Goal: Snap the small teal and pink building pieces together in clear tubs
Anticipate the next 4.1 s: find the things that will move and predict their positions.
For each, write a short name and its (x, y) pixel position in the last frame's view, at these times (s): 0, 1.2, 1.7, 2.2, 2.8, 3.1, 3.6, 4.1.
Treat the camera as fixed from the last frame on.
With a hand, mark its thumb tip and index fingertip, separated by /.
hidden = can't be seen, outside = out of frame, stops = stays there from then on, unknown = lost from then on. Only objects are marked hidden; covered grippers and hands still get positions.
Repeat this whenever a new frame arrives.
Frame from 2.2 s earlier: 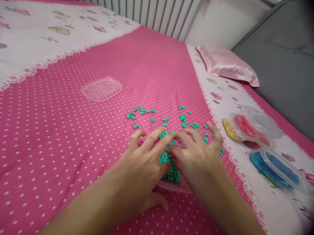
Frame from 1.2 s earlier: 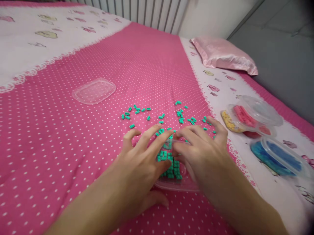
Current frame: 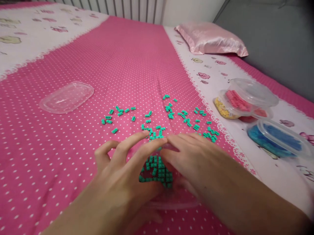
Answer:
clear plastic tub of teal pieces: (166, 178) (166, 178) (167, 175) (167, 175) (167, 175) (170, 175) (169, 177) (173, 185)
left hand: (168, 196)/(160, 187) (160, 182)/(158, 184) (156, 182)/(157, 173) (152, 211)/(147, 166) (159, 200)/(155, 175) (164, 207)/(158, 179) (163, 205)/(154, 176) (134, 190)/(129, 142)
right hand: (177, 176)/(161, 164) (171, 170)/(162, 164) (172, 155)/(165, 162) (188, 159)/(177, 162) (181, 153)/(178, 162) (189, 154)/(177, 158) (190, 165)/(176, 165) (188, 160)/(178, 160)

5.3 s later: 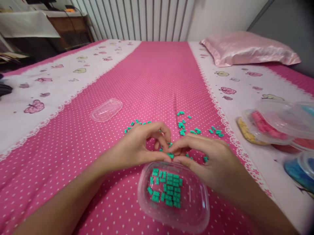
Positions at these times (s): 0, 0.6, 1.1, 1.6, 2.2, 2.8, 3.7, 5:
small teal building piece: (171, 156) (191, 199) (189, 201) (188, 200) hidden hidden hidden hidden
left hand: (175, 162)/(169, 149) (170, 149)/(166, 143) (174, 162)/(169, 154) (175, 165)/(169, 155) (174, 165)/(169, 155) (173, 164)/(169, 156) (154, 137)/(156, 137) (183, 210)/(181, 193)
right hand: (173, 155)/(169, 157) (195, 175)/(194, 188) (194, 179)/(191, 191) (194, 178)/(191, 189) (199, 176)/(195, 184) (201, 177)/(197, 184) (186, 174)/(185, 180) (207, 194)/(206, 215)

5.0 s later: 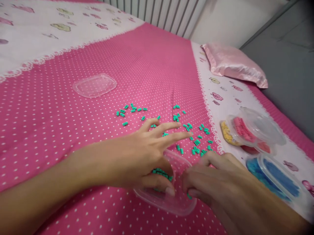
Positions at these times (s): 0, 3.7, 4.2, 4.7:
small teal building piece: (189, 196) (174, 196) stops
left hand: (173, 193)/(170, 179) outside/(163, 192) (152, 217)/(168, 186) (153, 215)/(160, 184)
right hand: (194, 180)/(191, 198) (169, 173)/(172, 184) (178, 181)/(176, 194) (177, 181)/(174, 190)

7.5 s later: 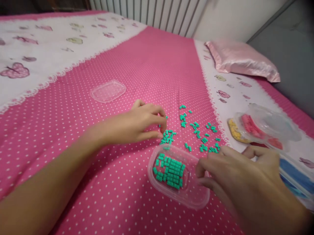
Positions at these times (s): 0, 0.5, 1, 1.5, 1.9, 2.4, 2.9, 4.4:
left hand: (164, 137)/(162, 135) (166, 143)/(159, 144) (168, 141)/(162, 141) (165, 140)/(161, 141) (164, 140)/(161, 141) (163, 138)/(161, 142) (164, 139)/(159, 142) (162, 206)/(186, 180)
right hand: (200, 166)/(205, 180) (200, 161)/(201, 154) (185, 153)/(177, 140) (187, 152)/(175, 133) (186, 151)/(173, 134) (189, 148)/(176, 134) (192, 148)/(176, 132) (214, 166)/(200, 177)

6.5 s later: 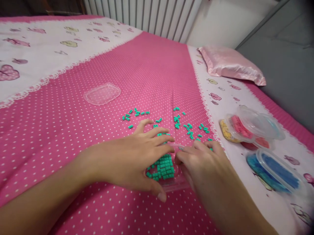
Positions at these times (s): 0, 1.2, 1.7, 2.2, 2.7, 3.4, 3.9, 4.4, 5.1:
clear plastic tub of teal pieces: (168, 168) (164, 171) (161, 167) stops
left hand: (168, 199)/(175, 157) (163, 217)/(174, 154) (171, 205)/(172, 149) (163, 214)/(167, 147) (164, 212)/(170, 151) (158, 210)/(166, 156) (162, 210)/(163, 160) (160, 211)/(165, 159) (162, 211)/(162, 162)
right hand: (185, 157)/(179, 166) (179, 150)/(171, 153) (169, 146)/(163, 150) (174, 150)/(170, 150) (174, 150)/(171, 154) (172, 147)/(167, 150) (175, 147)/(172, 150) (175, 148)/(172, 152) (174, 149)/(169, 152)

